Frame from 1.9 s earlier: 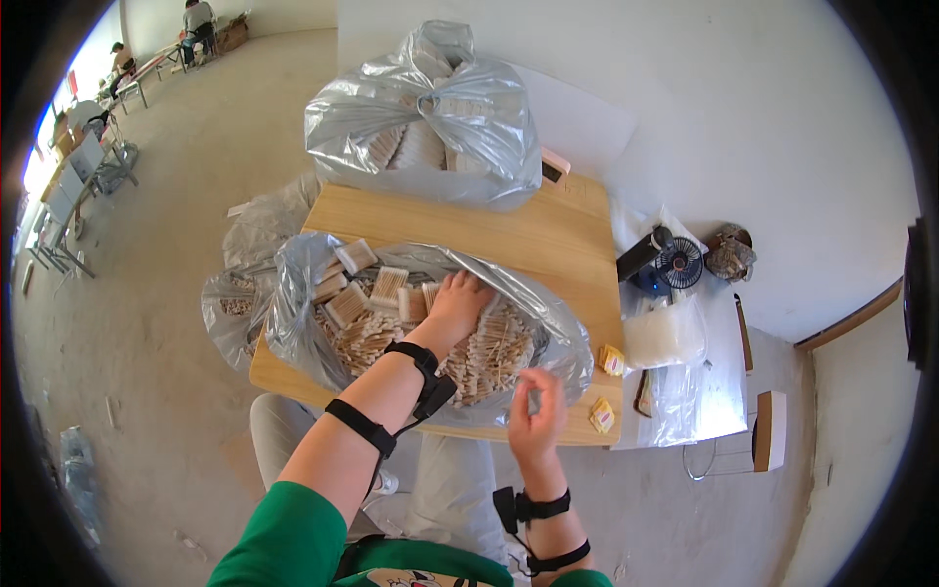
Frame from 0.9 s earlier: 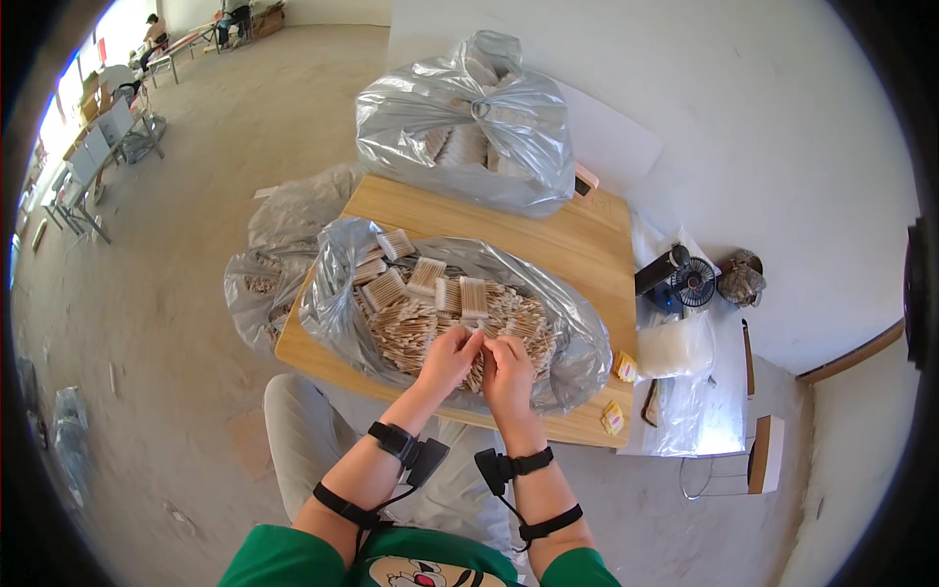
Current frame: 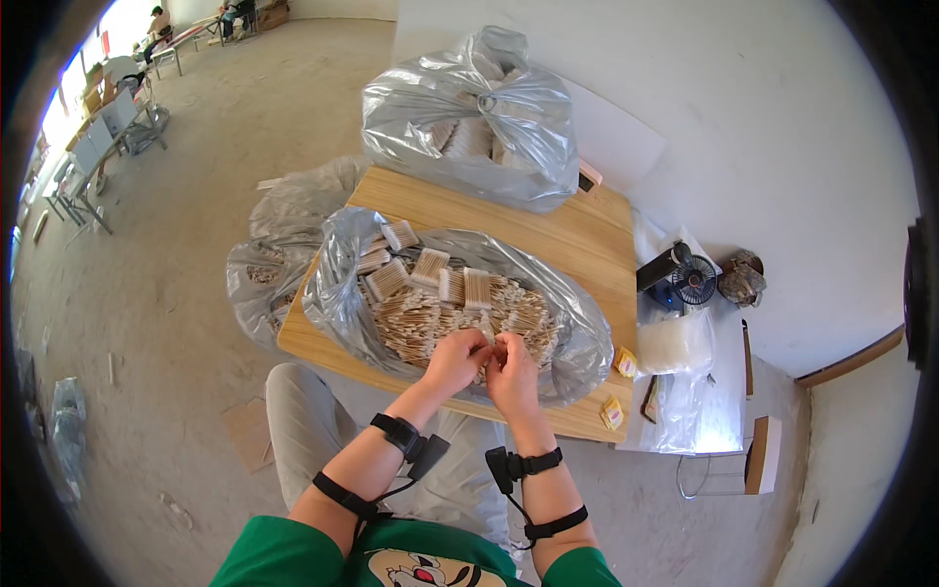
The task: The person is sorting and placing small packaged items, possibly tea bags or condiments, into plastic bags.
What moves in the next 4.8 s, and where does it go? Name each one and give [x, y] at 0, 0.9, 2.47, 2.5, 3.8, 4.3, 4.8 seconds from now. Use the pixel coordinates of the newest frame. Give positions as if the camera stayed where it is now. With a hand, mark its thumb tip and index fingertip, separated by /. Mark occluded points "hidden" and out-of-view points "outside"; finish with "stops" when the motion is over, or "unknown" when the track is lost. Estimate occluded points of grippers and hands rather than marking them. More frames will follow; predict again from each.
clear cotton swab packet: [489, 348] [488, 344] [507, 333] [507, 333] [491, 334] [482, 328] [481, 336]
left hand: [489, 350]/[484, 350] [486, 351]/[482, 351] [487, 338]/[479, 334] [486, 331]/[476, 328] [474, 310]/[475, 316] [458, 307]/[455, 319] [471, 315]/[463, 321]
right hand: [494, 356]/[500, 339] [491, 357]/[496, 341] [522, 344]/[522, 339] [525, 344]/[524, 340] [515, 316]/[513, 317] [507, 333]/[503, 334] [509, 332]/[498, 342]

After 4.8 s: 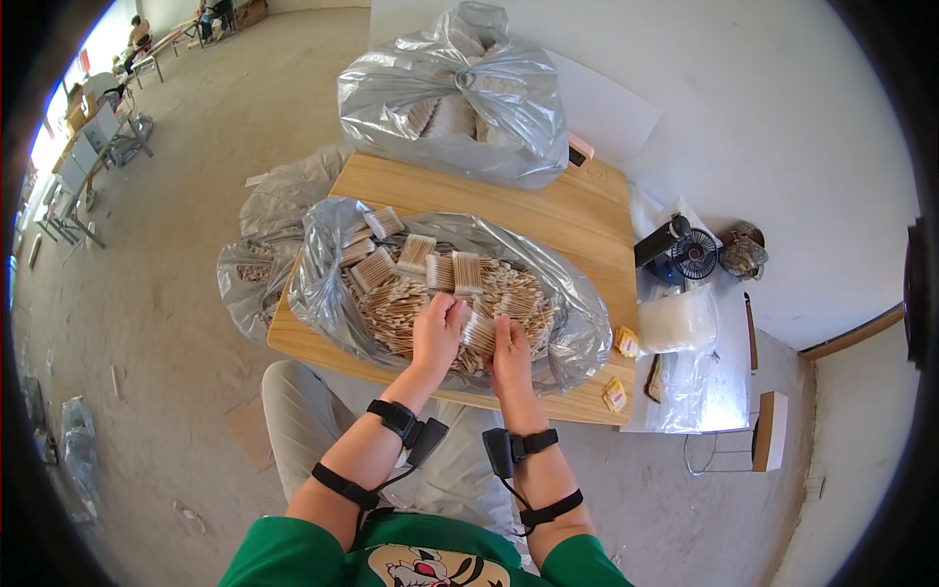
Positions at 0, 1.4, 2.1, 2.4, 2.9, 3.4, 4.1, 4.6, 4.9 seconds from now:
clear cotton swab packet: [474, 323] [437, 304] [500, 334] [554, 386] [585, 328] [584, 320] hidden hidden hidden
clear cotton swab packet: [467, 271] [467, 271] [467, 271] [467, 271] [467, 271] [467, 271] [472, 288] [468, 340] [465, 345]
yellow paper label: hidden [516, 343] [605, 389] [615, 395] stops
bunch of cotton swabs: [478, 333] [526, 300] [526, 300] [526, 300] hidden hidden hidden hidden hidden
left hand: [462, 302]/[453, 309] [421, 274]/[415, 283] [487, 294]/[483, 306] [552, 336]/[549, 343] [480, 282]/[478, 284] [461, 274]/[458, 240] [455, 280]/[452, 278] [471, 329]/[458, 337] [463, 335]/[458, 347]
right hand: [503, 317]/[492, 328] [524, 350]/[526, 348] [610, 401]/[609, 396] [610, 392]/[618, 377] [599, 340]/[609, 334] [568, 337]/[581, 313] [585, 336]/[591, 327] [481, 339]/[481, 328] [475, 352]/[473, 341]

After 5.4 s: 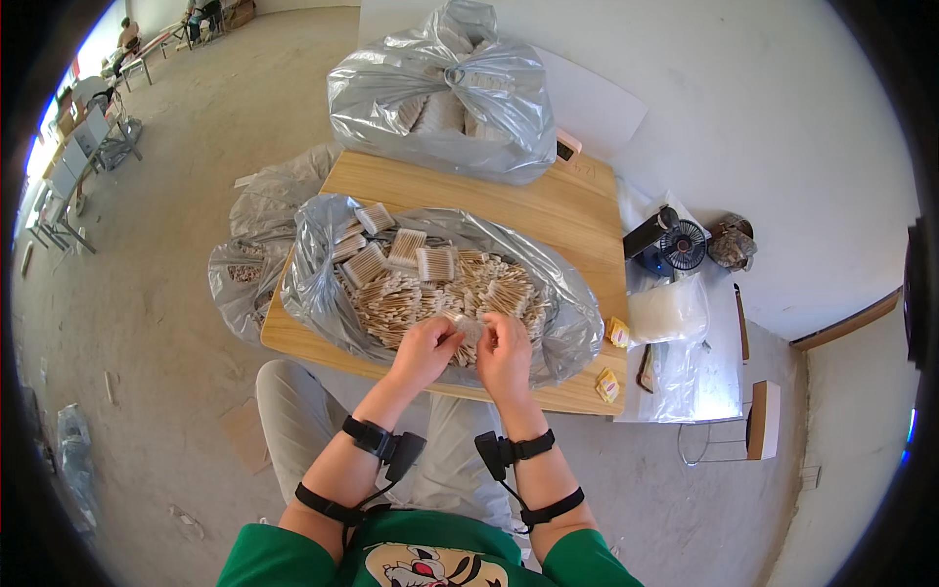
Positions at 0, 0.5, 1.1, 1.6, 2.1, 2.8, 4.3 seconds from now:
clear cotton swab packet: [467, 332] [477, 313] [464, 319] [464, 307] [459, 325] [433, 304] [479, 345]
yellow paper label: hidden hidden hidden hidden hidden [439, 303] [598, 379]
bunch of cotton swabs: hidden hidden hidden [471, 320] [468, 330] [491, 309] [495, 302]
left hand: [459, 336]/[450, 339] [459, 313]/[443, 302] [468, 322]/[454, 315] [446, 295]/[440, 299] [446, 303]/[437, 317] [412, 281]/[406, 288] [461, 302]/[463, 310]
right hand: [484, 335]/[485, 317] [497, 327]/[496, 314] [479, 313]/[479, 310] [498, 301]/[489, 299] [489, 313]/[484, 320] [515, 292]/[515, 301] [606, 387]/[612, 383]

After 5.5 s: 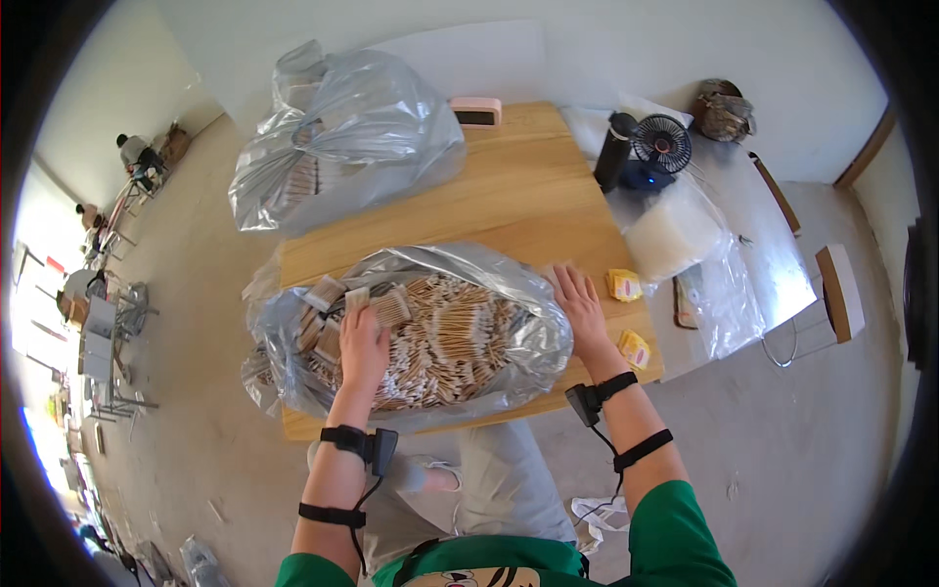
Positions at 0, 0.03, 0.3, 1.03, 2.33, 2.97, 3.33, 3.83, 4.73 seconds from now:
clear cotton swab packet: [389, 308] [389, 308] [388, 304] [430, 360] [418, 373] [423, 363] [418, 363] [404, 348] [414, 367]
left hand: [386, 327]/[375, 311] [388, 325]/[376, 306] [386, 317]/[380, 292] [434, 368]/[435, 359] [432, 385]/[428, 388] [424, 368]/[411, 366] [428, 366]/[412, 363] [390, 350]/[389, 355] [393, 353]/[394, 366]
right hand: [555, 312]/[554, 279] [550, 317]/[547, 283] [546, 319]/[544, 285] [452, 346]/[451, 337] [445, 376]/[432, 364] [458, 345]/[455, 329] [433, 348]/[435, 345] [452, 336]/[450, 334] [442, 326]/[450, 346]

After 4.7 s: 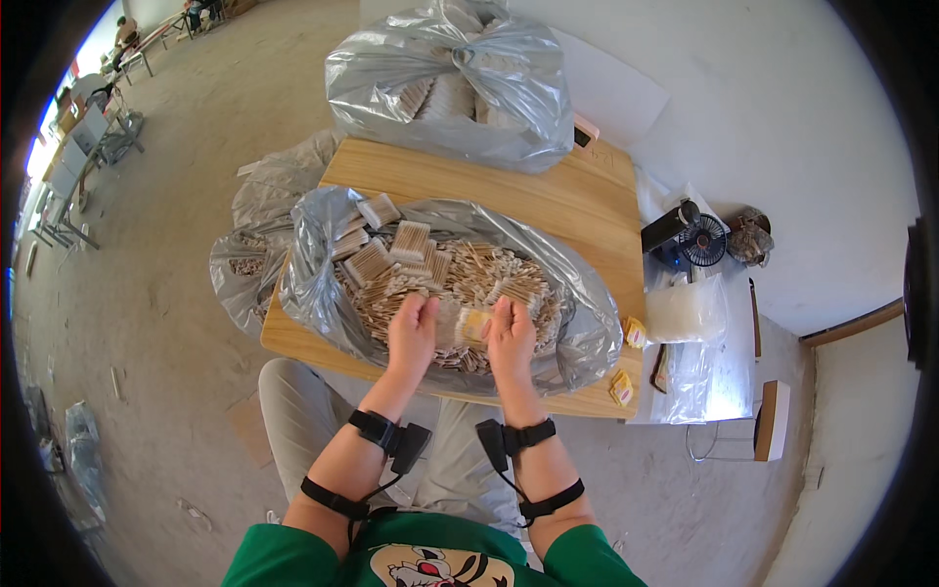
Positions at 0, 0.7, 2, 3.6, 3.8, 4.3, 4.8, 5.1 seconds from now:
clear cotton swab packet: [459, 324] [425, 312] [585, 406] hidden hidden hidden hidden hidden
yellow paper label: [472, 326] hidden [622, 387] stops
left hand: [439, 302]/[431, 314] [401, 291]/[395, 300] [581, 392]/[582, 390] [420, 300]/[406, 272] [420, 299]/[406, 270] stops
right hand: [503, 298]/[497, 319] [494, 308]/[499, 297] [601, 404]/[613, 388] [600, 291]/[579, 270] [607, 309]/[586, 287] [610, 308]/[586, 287] [624, 307]/[608, 297] [600, 249]/[600, 238]

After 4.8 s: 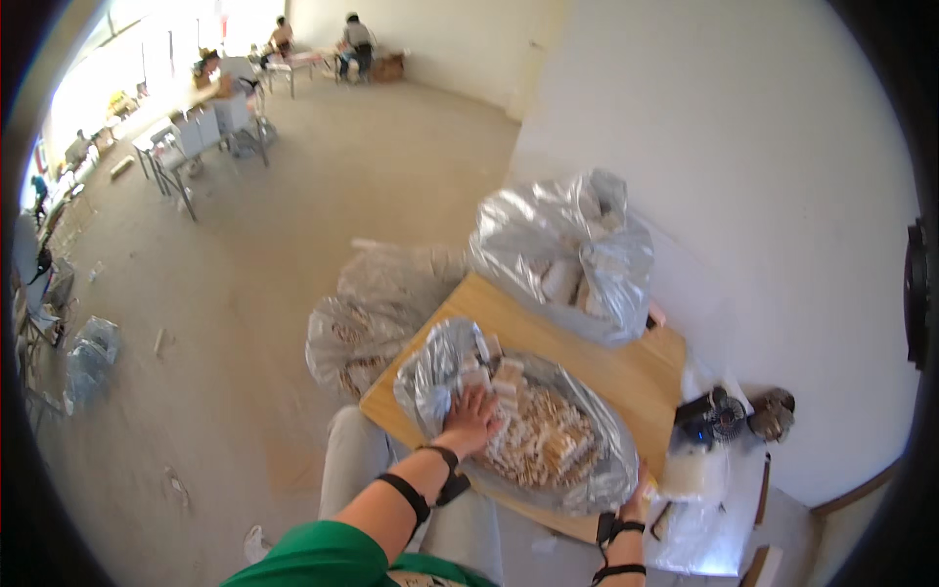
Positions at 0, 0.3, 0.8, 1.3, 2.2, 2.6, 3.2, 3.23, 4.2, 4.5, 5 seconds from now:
clear cotton swab packet: [487, 348] [487, 348] [488, 349] [537, 414] [535, 456] [546, 444] [542, 434] [542, 434] [543, 436] [535, 446] [514, 425]
left hand: [499, 423]/[493, 397] [498, 421]/[493, 395] [502, 434]/[499, 398] [488, 417]/[485, 395] [530, 453]/[525, 459] [532, 458]/[525, 455] [536, 431]/[528, 425] [536, 434]/[527, 426] [534, 413]/[525, 416] [534, 427]/[519, 432] [509, 400]/[494, 407]
right hand: [643, 465]/[632, 455] [637, 419]/[639, 411] [490, 355]/[497, 347] [556, 420]/[558, 416] [541, 464]/[549, 456] [554, 455]/[559, 446] [556, 448]/[560, 440] [558, 446]/[562, 439] [563, 440]/[550, 438] [563, 440]/[553, 444] [579, 428]/[581, 432]

